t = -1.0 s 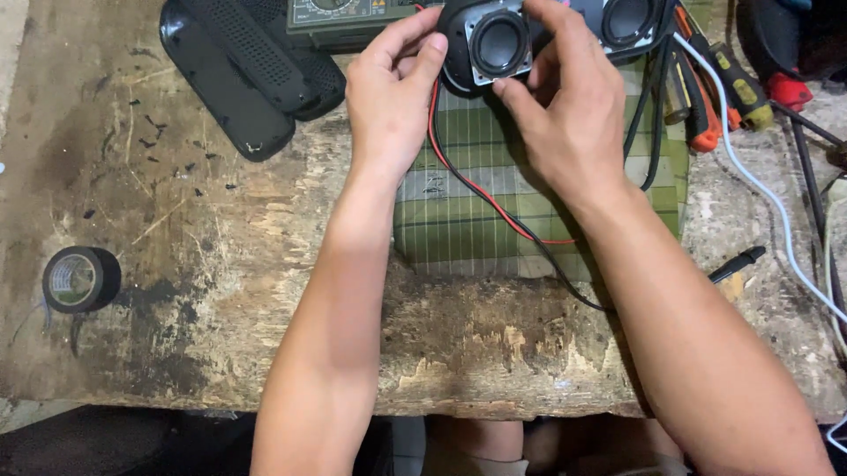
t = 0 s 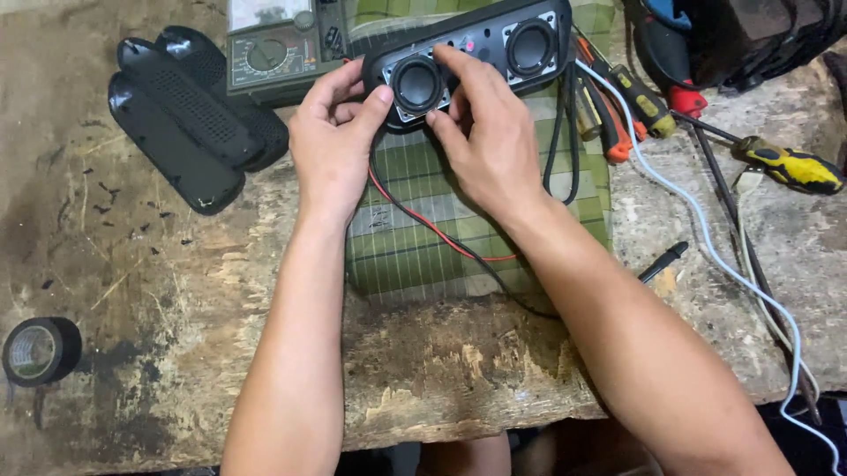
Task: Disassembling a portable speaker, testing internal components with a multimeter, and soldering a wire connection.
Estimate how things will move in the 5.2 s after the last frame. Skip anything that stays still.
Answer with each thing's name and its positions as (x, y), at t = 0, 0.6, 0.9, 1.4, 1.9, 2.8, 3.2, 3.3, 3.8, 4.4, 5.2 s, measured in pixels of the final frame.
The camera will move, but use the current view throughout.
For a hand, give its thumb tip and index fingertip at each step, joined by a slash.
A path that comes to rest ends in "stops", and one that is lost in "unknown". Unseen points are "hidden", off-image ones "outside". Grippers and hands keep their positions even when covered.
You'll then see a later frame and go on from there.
black portable speaker housing: (472, 61) (472, 72) (467, 73) (462, 78) (453, 77) (462, 74) (462, 74) (462, 73) (461, 73) (468, 75) (477, 83)
small square speaker driver with silver magnet: (417, 85) (425, 118) (444, 148) (435, 153) (448, 136) (443, 134) (446, 128) (448, 127) (444, 129) (440, 135) (452, 144)
left hand: (385, 91)/(362, 63) (376, 91)/(366, 68) (371, 94)/(362, 69) (371, 97)/(362, 66) (393, 110)/(398, 81) (410, 123)/(417, 119) (413, 123)/(425, 119) (415, 124)/(426, 119) (414, 125)/(422, 119) (427, 119)/(432, 107) (435, 134)/(439, 119)
right hand: (438, 115)/(440, 50) (450, 134)/(452, 108) (490, 142)/(474, 133) (419, 180)/(463, 140) (455, 164)/(460, 127) (459, 159)/(467, 118) (472, 149)/(476, 106) (474, 145)/(478, 104) (471, 148)/(475, 109) (487, 145)/(467, 110) unknown

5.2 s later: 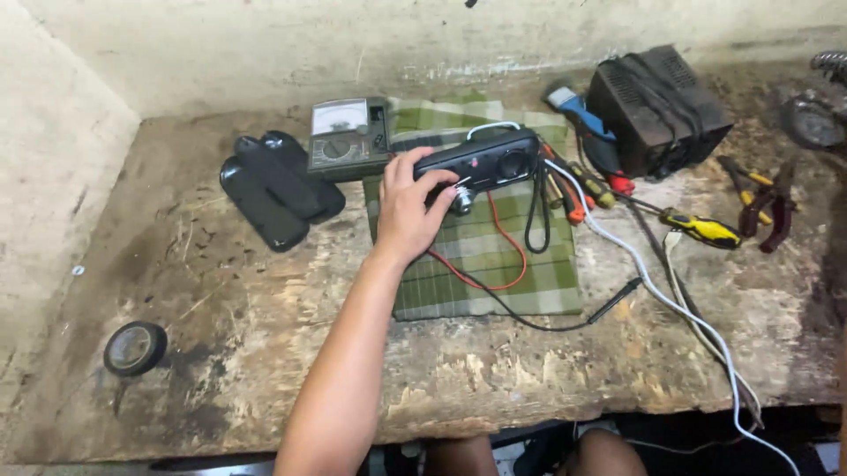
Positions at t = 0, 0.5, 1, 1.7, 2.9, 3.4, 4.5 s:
orange-handled soldering iron: hidden (650, 182) (573, 222) (575, 220) (568, 223) (594, 211) (573, 223)
left hand: (449, 191)/(452, 182) (449, 180)/(451, 181) (448, 178)/(450, 178) (448, 177)/(450, 178) (449, 176)/(450, 176) (447, 169)/(448, 171) (449, 178)/(454, 176)

